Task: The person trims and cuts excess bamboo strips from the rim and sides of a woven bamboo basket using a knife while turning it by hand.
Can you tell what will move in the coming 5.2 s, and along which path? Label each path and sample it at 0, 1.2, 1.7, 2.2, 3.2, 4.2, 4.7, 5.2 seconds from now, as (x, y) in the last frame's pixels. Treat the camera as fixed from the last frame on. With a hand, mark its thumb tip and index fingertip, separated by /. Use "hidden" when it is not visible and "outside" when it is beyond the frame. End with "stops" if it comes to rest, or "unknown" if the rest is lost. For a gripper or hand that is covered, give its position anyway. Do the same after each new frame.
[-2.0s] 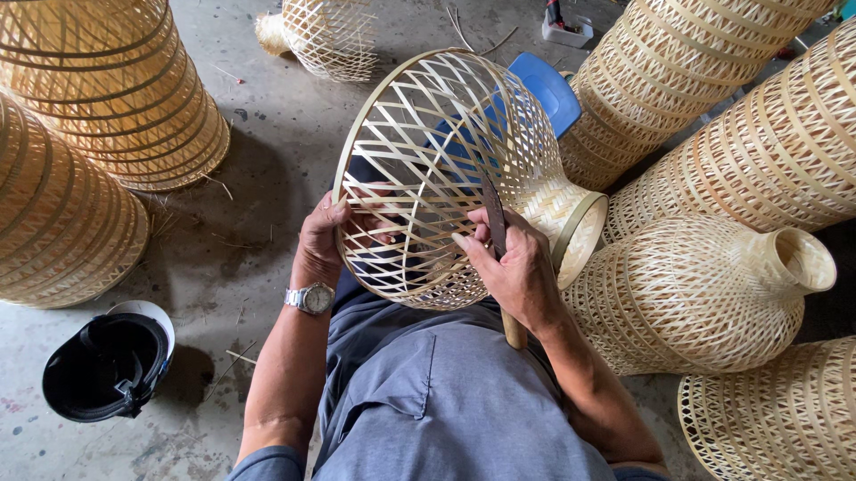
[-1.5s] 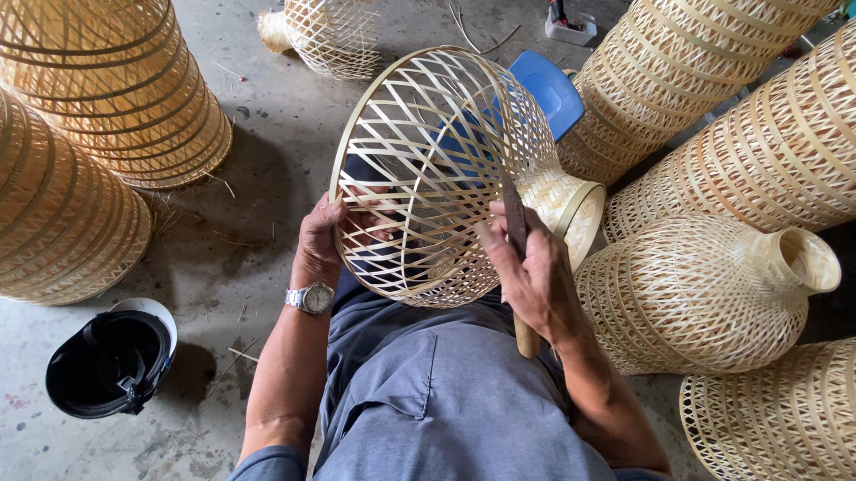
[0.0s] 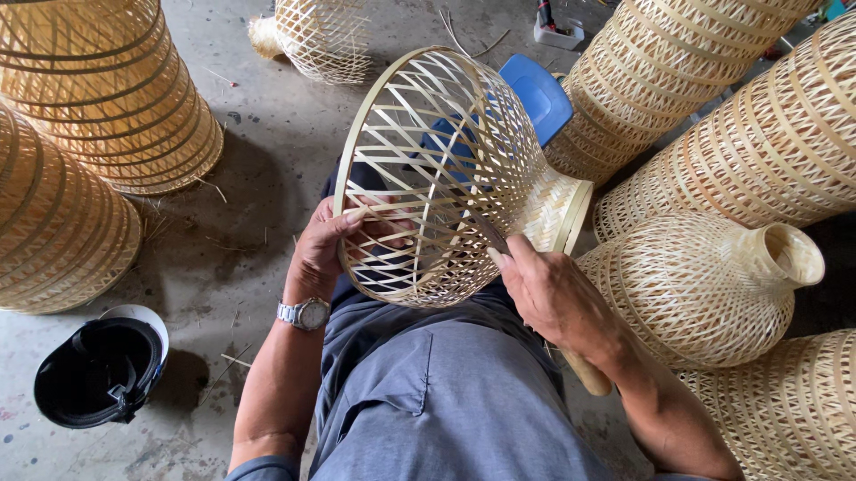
woven bamboo basket: (452, 180) (449, 176) (441, 175) (439, 176) (421, 174) (439, 176) (450, 165) (456, 160)
knife with wooden handle: (532, 291) (529, 290) (529, 294) (526, 295) (553, 261) (554, 280) (557, 291) (568, 284)
left hand: (357, 216)/(390, 197) (344, 224)/(376, 200) (332, 222)/(362, 203) (329, 223)/(359, 202) (308, 225)/(335, 200) (308, 196)/(318, 189) (313, 185)/(321, 177) (312, 185)/(325, 179)
right hand: (501, 262)/(514, 267) (494, 263)/(507, 268) (494, 266)/(510, 269) (489, 266)/(503, 268) (511, 236)/(530, 224) (519, 256)/(532, 254) (522, 274)/(538, 265) (534, 261)/(545, 260)

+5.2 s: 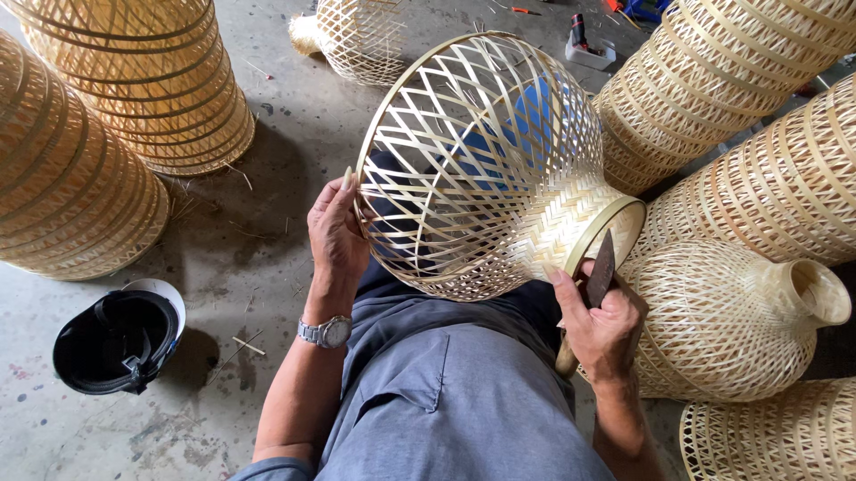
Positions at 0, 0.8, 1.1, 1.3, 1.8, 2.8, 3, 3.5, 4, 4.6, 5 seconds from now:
knife with wooden handle: (590, 301) (603, 290) (598, 293) (597, 296) (594, 296) (568, 327) (569, 324) (564, 323) (557, 324) (557, 323) (576, 308)
left hand: (345, 181)/(358, 177) (360, 186)/(374, 186) (345, 199)/(374, 184) (354, 198)/(374, 179) (343, 198)/(367, 172) (338, 179)/(348, 174) (338, 180)/(348, 174) (442, 217)/(446, 186) (442, 226)/(447, 195) (446, 222)/(443, 198) (386, 173)/(376, 138)
right hand: (557, 275)/(568, 275) (574, 265)/(579, 260) (571, 271)/(575, 270) (570, 273)/(573, 275) (565, 274)/(566, 273) (528, 299)/(544, 301) (528, 295)/(544, 303) (523, 292)/(543, 290) (518, 298)/(538, 300) (517, 296)/(536, 292) (541, 277)/(552, 282)

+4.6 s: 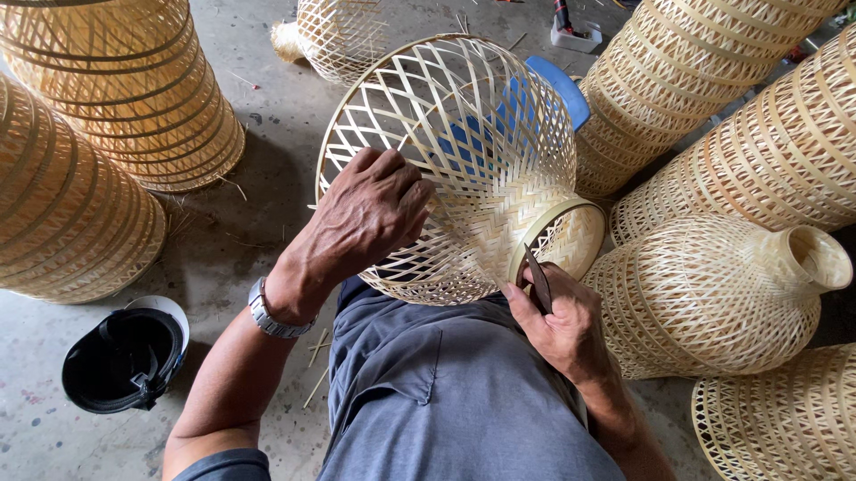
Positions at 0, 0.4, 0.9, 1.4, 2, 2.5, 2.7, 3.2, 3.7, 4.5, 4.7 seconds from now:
woven bamboo basket: (457, 171) (468, 171) (466, 170) (465, 172) (466, 172) (471, 174) (469, 171) (471, 160) (474, 142) (477, 145) (489, 149)
knife with wooden handle: (547, 310) (566, 293) (584, 277) (583, 278) (590, 274) (590, 272) (590, 273) (588, 284) (581, 297) (549, 267) (501, 240)
left hand: (428, 217)/(422, 193) (362, 173)/(348, 139) (330, 178)/(349, 172) (335, 175)/(349, 167) (327, 189)/(361, 169) (352, 198)/(354, 182) (345, 196)/(350, 188) (329, 190)/(336, 187) (319, 165)/(325, 160) (376, 156)/(382, 152) (398, 169)/(405, 154)
right hand: (506, 286)/(525, 280) (530, 265)/(542, 269) (552, 253)/(561, 262) (551, 255)/(557, 262) (560, 245)/(563, 244) (562, 245)/(563, 241) (562, 246)/(562, 245) (559, 261)/(562, 263) (546, 276)/(554, 275) (516, 244)/(514, 234) (461, 222)/(464, 204)

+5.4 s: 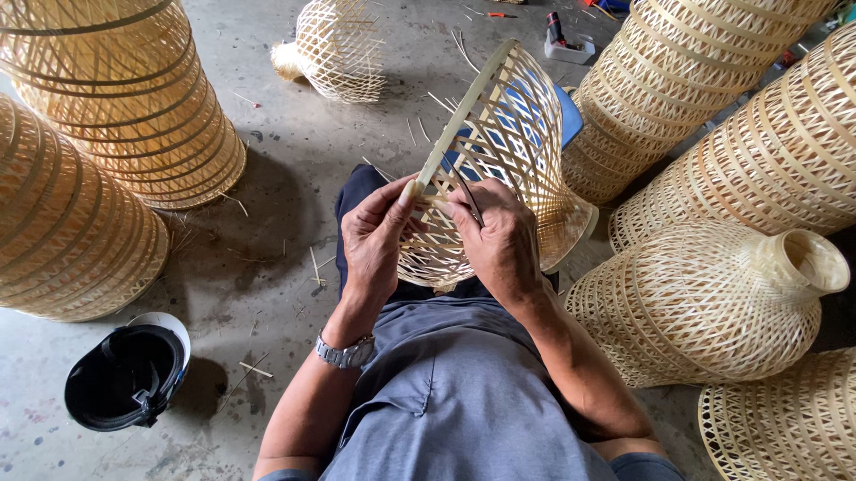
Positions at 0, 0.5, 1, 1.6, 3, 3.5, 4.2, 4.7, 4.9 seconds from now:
knife with wooden handle: (481, 224) (473, 226) (478, 226) (480, 225) (471, 219) (475, 219) (503, 228) (525, 240) (523, 265)
left hand: (409, 196)/(418, 177) (402, 195)/(410, 179) (406, 200)/(413, 186) (410, 206)/(417, 190) (406, 209)/(412, 194) (411, 207)/(416, 194) (402, 203)/(410, 192) stops
right hand: (444, 205)/(451, 200) (445, 208)/(443, 192) (443, 208)/(447, 199) (445, 205)/(453, 206) (437, 206)/(452, 214) (435, 203)/(456, 218) (465, 218)/(468, 223) (506, 228)/(500, 231) (490, 237)/(490, 243)

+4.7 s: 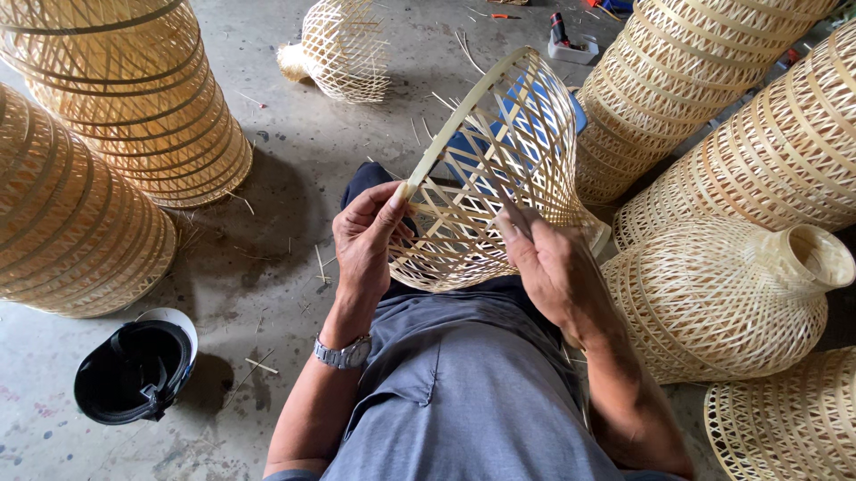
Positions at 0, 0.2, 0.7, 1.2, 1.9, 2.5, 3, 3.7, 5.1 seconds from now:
woven bamboo basket: (498, 174) (497, 174) (500, 171) (496, 178) (497, 195) (497, 196) (489, 194) (483, 184) (488, 148)
knife with wooden handle: (527, 238) (526, 263) (551, 235) (600, 293) (552, 186) (548, 183) (535, 187) (523, 168) hidden
left hand: (400, 200)/(408, 189) (401, 200)/(409, 187) (417, 196)/(419, 175) (413, 143)/(418, 121) (431, 125)/(441, 120) (440, 135)/(439, 132) (431, 132)/(430, 129) (420, 128)/(421, 123) (414, 128)/(413, 125)
right hand: (508, 226)/(502, 230) (492, 235)/(492, 242) (518, 220)/(522, 182) (647, 265)/(620, 218) (547, 214)/(541, 166) (567, 200)/(530, 164) (542, 196)/(510, 156) (529, 180)/(494, 141) (544, 237)/(542, 209)

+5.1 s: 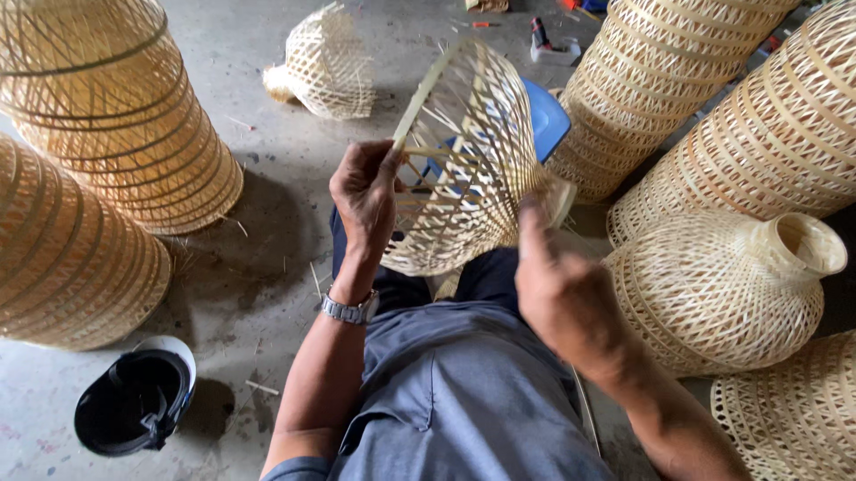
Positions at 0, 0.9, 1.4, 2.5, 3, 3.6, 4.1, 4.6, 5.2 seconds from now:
woven bamboo basket: (471, 163) (465, 127) (459, 113) (465, 127) (454, 144) (476, 169) (482, 175) stops
knife with wooden handle: hidden (465, 261) (447, 247) (441, 255) (478, 236) (460, 213) (458, 202) (456, 197) (453, 196)
left hand: (397, 148)/(397, 145) (392, 178)/(390, 161) (391, 186)/(383, 160) (377, 188)/(376, 171) (371, 182)/(372, 166) (398, 200)/(413, 179) (406, 204)/(418, 183) stops
right hand: (529, 248)/(525, 221) (460, 237)/(455, 256) (446, 234)/(431, 251) (435, 238)/(428, 258) (445, 246)/(442, 235) (423, 215)/(432, 188) (435, 201)/(448, 197) (437, 205)/(452, 209) (435, 207)/(450, 210)

